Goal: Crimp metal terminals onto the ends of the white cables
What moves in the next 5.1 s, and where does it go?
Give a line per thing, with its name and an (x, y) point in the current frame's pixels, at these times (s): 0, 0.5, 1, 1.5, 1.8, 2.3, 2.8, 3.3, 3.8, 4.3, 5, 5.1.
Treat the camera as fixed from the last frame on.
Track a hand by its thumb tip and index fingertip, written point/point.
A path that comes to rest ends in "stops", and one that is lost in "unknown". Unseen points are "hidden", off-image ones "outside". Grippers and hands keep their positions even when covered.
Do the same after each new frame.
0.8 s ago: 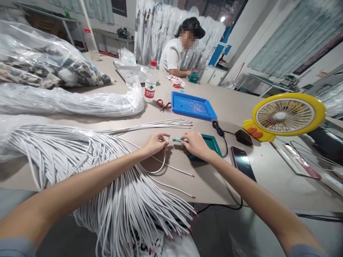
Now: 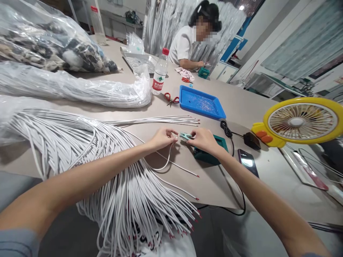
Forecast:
white cable: (168, 160) (167, 159) (167, 159) (169, 156) (171, 160) (174, 162) (150, 117) (167, 118) stops
white cable: (173, 186) (173, 186) (173, 186) (173, 186) (173, 186) (173, 186) (173, 186) (173, 186) (182, 180) (170, 163) stops
left hand: (179, 139)/(179, 136) (177, 140)/(178, 138) (175, 139)/(177, 136) (185, 135)/(184, 128) (188, 143)/(190, 132) (190, 149)/(193, 142) (151, 117)/(151, 120) (161, 117)/(158, 120) (205, 180)/(195, 185) (192, 153)/(186, 156) (190, 149)/(184, 151) (190, 150)/(183, 152)
right hand: (188, 140)/(191, 140) (186, 141)/(188, 141) (195, 131)/(194, 135) (179, 140)/(176, 137) (184, 145)/(180, 141) (194, 144)/(189, 148) (194, 145)/(189, 151) (182, 148)/(180, 156) (185, 143)/(178, 147) (193, 139)/(185, 142) (187, 144)/(190, 135) (187, 145)/(188, 138)

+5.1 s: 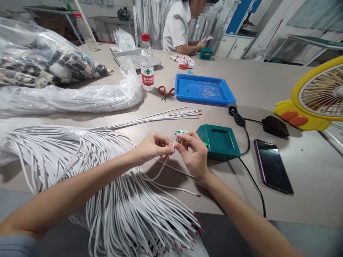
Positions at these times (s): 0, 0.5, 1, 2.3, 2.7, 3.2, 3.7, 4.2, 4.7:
white cable: (162, 167) (163, 167) (161, 167) (160, 165) (157, 161) (155, 163) (156, 164) stops
left hand: (178, 151)/(172, 153) (178, 149)/(171, 152) (176, 150)/(171, 153) (177, 147)/(171, 149) (174, 143)/(172, 146) (175, 146)/(174, 151) stops
right hand: (176, 144)/(175, 136) (176, 143)/(179, 142) (174, 144)/(173, 135) (175, 141)/(176, 146) (180, 142)/(178, 141) (176, 144)/(174, 137) (178, 144)/(177, 144) (178, 143)/(177, 138) (177, 140)/(175, 142)

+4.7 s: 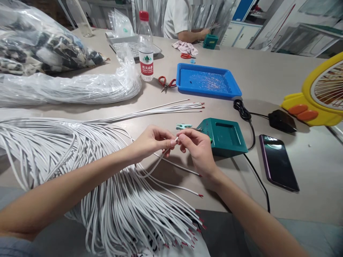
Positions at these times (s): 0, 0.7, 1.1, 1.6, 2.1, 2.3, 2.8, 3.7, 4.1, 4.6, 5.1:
white cable: (156, 163) (156, 161) (160, 164) (159, 165) (156, 160) (162, 161) (156, 165) (163, 155) stops
left hand: (179, 143)/(177, 147) (177, 139)/(177, 143) (180, 144)/(177, 148) (181, 145)/(173, 146) (170, 140)/(171, 144) (171, 136)/(171, 140) (176, 143)/(172, 147) (173, 134)/(174, 124) (171, 133)/(175, 125) (172, 135)/(174, 128) (171, 135)/(173, 129)
right hand: (179, 135)/(177, 137) (185, 134)/(180, 136) (178, 136)/(178, 142) (177, 138)/(176, 140) (174, 142)/(179, 150) (176, 138)/(177, 146) (180, 140)/(172, 137) (191, 129)/(193, 125) (188, 131)/(193, 129) (187, 133)/(190, 134) (184, 130)/(186, 129)

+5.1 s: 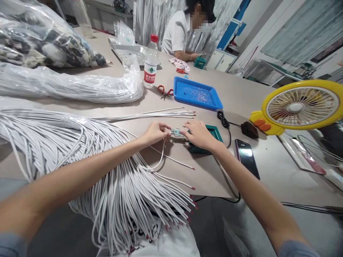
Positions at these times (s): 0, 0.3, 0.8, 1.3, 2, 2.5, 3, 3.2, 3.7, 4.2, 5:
white cable: (162, 153) (162, 152) (165, 150) (163, 157) (175, 169) (143, 115) (144, 113) (165, 111) stops
white cable: hidden hidden hidden hidden hidden hidden hidden hidden (194, 174) (169, 153) (169, 153)
left hand: (172, 135)/(173, 131) (171, 132)/(172, 128) (179, 131)/(178, 121) (182, 137)/(183, 125) (185, 152)/(187, 154) (147, 117)/(146, 119) (143, 113)/(143, 114) (161, 116)/(160, 118) (198, 172)/(191, 180) (185, 140)/(181, 143) (185, 139)/(182, 145)
right hand: (182, 131)/(183, 131) (190, 125)/(185, 124) (175, 132)/(172, 129) (178, 133)/(177, 138) (199, 126)/(195, 131) (181, 134)/(179, 139) (175, 137)/(174, 142) (171, 139)/(171, 145) (173, 137)/(172, 143) (186, 131)/(181, 133) (186, 134)/(183, 138)

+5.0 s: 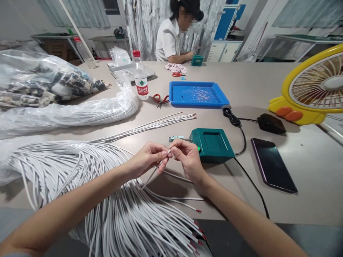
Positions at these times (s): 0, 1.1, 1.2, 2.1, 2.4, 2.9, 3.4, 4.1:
left hand: (171, 153)/(170, 159) (172, 155)/(166, 157) stops
right hand: (171, 147)/(171, 152) (168, 149)/(167, 141) (168, 149)/(167, 140) (170, 146)/(171, 149) (168, 145)/(169, 149) (169, 144)/(170, 150) (168, 147)/(167, 139) (168, 148)/(166, 145)

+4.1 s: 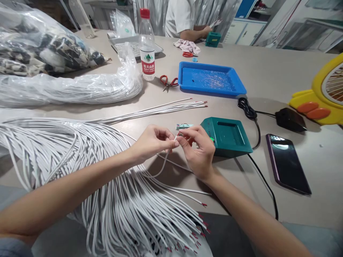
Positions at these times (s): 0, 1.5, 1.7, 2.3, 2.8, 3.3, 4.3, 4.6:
white cable: (164, 163) (165, 164) (165, 163) (164, 165) (155, 159) (156, 173) (161, 153) (165, 154)
left hand: (183, 143)/(175, 146) (182, 141)/(177, 145) (182, 138)/(177, 144) (182, 142)/(178, 145) (168, 135)/(171, 140) (180, 140)/(173, 144) (170, 126)/(168, 126) (175, 134)/(176, 123)
right hand: (179, 137)/(177, 133) (180, 136)/(180, 141) (181, 136)/(182, 141) (180, 136)/(178, 139) (176, 138)/(180, 148) (187, 136)/(185, 125) (178, 137)/(181, 143) (189, 133)/(190, 129)

